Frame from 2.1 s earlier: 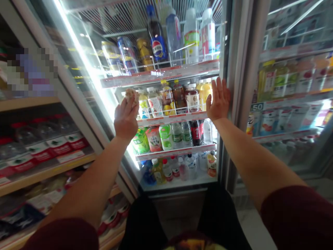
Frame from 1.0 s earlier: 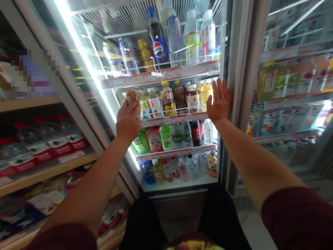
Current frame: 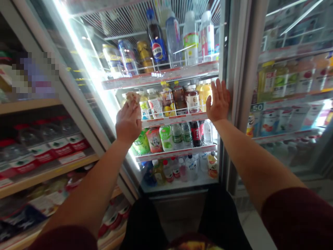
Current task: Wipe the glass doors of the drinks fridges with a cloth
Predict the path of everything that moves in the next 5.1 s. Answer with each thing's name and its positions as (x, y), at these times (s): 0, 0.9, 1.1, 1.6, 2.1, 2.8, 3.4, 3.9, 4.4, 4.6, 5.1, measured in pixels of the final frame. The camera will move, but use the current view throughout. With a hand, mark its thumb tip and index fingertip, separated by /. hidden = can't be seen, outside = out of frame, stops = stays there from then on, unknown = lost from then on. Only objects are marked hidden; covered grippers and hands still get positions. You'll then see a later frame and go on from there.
beige patterned cloth: (132, 99) (142, 104) (150, 108) (136, 98) (151, 107) (165, 100) (174, 111) (174, 116) (158, 107) (174, 123) (175, 136)
left hand: (140, 118)/(141, 104) (148, 124)/(150, 109) (154, 126)/(157, 111) (144, 116)/(145, 103) (154, 120)/(159, 109) (167, 115)/(173, 106) (171, 121)/(178, 115) (168, 125)/(178, 120) (161, 125)/(167, 111) (170, 131)/(179, 121) (174, 141)/(183, 134)
right hand: (210, 97)/(211, 81) (210, 97)/(211, 82) (210, 97)/(211, 82) (210, 97)/(211, 82) (210, 97)/(211, 83) (210, 97)/(212, 83) (210, 97)/(211, 83) (210, 97)/(211, 84) (210, 97)/(212, 84) (211, 98)/(212, 85) (195, 129)/(198, 116)

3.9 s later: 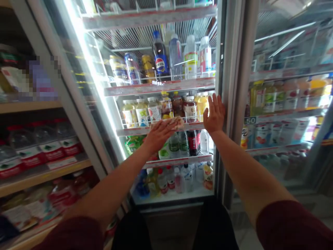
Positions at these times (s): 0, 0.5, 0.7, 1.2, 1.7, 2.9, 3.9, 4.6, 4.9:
beige patterned cloth: (173, 124) (158, 115) (172, 131) (172, 144) (166, 150) (160, 153) (140, 161) (136, 145) (153, 140)
left hand: (166, 132)/(176, 128) (159, 132)/(166, 119) (167, 139)/(177, 130) (171, 150)/(180, 143) (168, 159)/(173, 148) (164, 162)/(165, 151) (145, 169)/(142, 157) (148, 156)/(142, 144) (157, 154)/(157, 140)
right hand: (207, 109)/(208, 97) (207, 109)/(209, 97) (208, 110)/(210, 98) (192, 138)/(196, 126) (192, 153)/(195, 141) (185, 144)/(184, 133) (184, 144)/(184, 134) stops

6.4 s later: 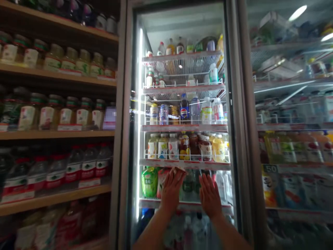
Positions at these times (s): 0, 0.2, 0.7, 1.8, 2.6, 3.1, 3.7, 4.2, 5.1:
beige patterned cloth: (177, 172) (164, 159) (162, 143) (184, 129) (177, 123) (162, 129) (187, 108) (212, 109) (180, 113)
left hand: (174, 184)/(184, 172) (166, 175)/(171, 161) (164, 160)/(170, 146) (191, 140)/(189, 128) (162, 144)/(159, 132) stops
right hand: (202, 187)/(200, 177) (203, 187)/(199, 176) (200, 154)/(200, 142) (199, 150)/(199, 139) (181, 136)/(177, 126) (176, 133)/(165, 128) (190, 121)/(186, 115) (213, 123)/(210, 112) (189, 123)/(183, 113)

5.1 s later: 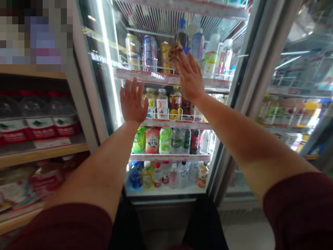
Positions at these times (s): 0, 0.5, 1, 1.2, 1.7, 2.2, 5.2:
beige patterned cloth: (176, 52) (142, 54) (130, 84) (134, 85) (135, 84) (146, 86) (116, 100)
left hand: (148, 100)/(142, 83) (149, 100)/(143, 83) (148, 101)/(139, 84) (148, 102)/(140, 84) (147, 94)/(141, 81) (155, 95)/(151, 82) (125, 108)/(127, 98)
right hand: (187, 72)/(180, 55) (157, 74)/(142, 59) (148, 87)/(134, 63) (179, 78)/(170, 61) (200, 93)/(193, 77) (200, 95)/(193, 79) (190, 106)/(192, 91)

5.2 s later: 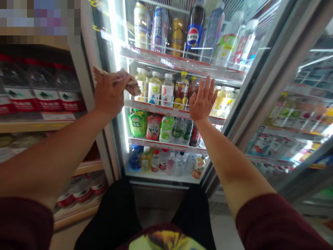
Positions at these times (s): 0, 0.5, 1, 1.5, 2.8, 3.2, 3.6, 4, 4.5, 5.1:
beige patterned cloth: (119, 79) (115, 89) (126, 100) (149, 97) (176, 110) (173, 105) (170, 108) (181, 101) (196, 81) (203, 61)
left hand: (127, 89)/(130, 78) (118, 97)/(117, 87) (130, 107)/(129, 100) (151, 104)/(151, 96) (164, 105)/(168, 92) stops
right hand: (195, 95)/(200, 80) (195, 95)/(199, 78) (198, 98)/(199, 82) (197, 100)/(198, 84) (183, 114)/(181, 107) (185, 114)/(176, 103) (177, 121)/(172, 108) (192, 114)/(182, 106) (197, 100)/(195, 86) (202, 80)/(201, 67)

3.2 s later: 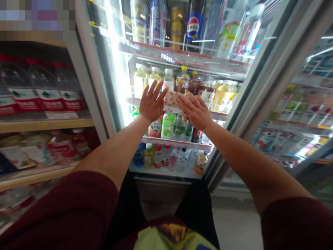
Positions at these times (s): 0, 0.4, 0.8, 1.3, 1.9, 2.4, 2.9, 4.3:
beige patterned cloth: (174, 101) (171, 104) (182, 97) (197, 75) (203, 53) (198, 58) (183, 86) (177, 112)
right hand: (186, 111)/(176, 99) (178, 118)/(173, 104) (193, 110)/(182, 102) (198, 95)/(196, 81) (203, 74)/(202, 60) (199, 81)/(195, 64) (191, 105)/(184, 91) (187, 121)/(176, 116)

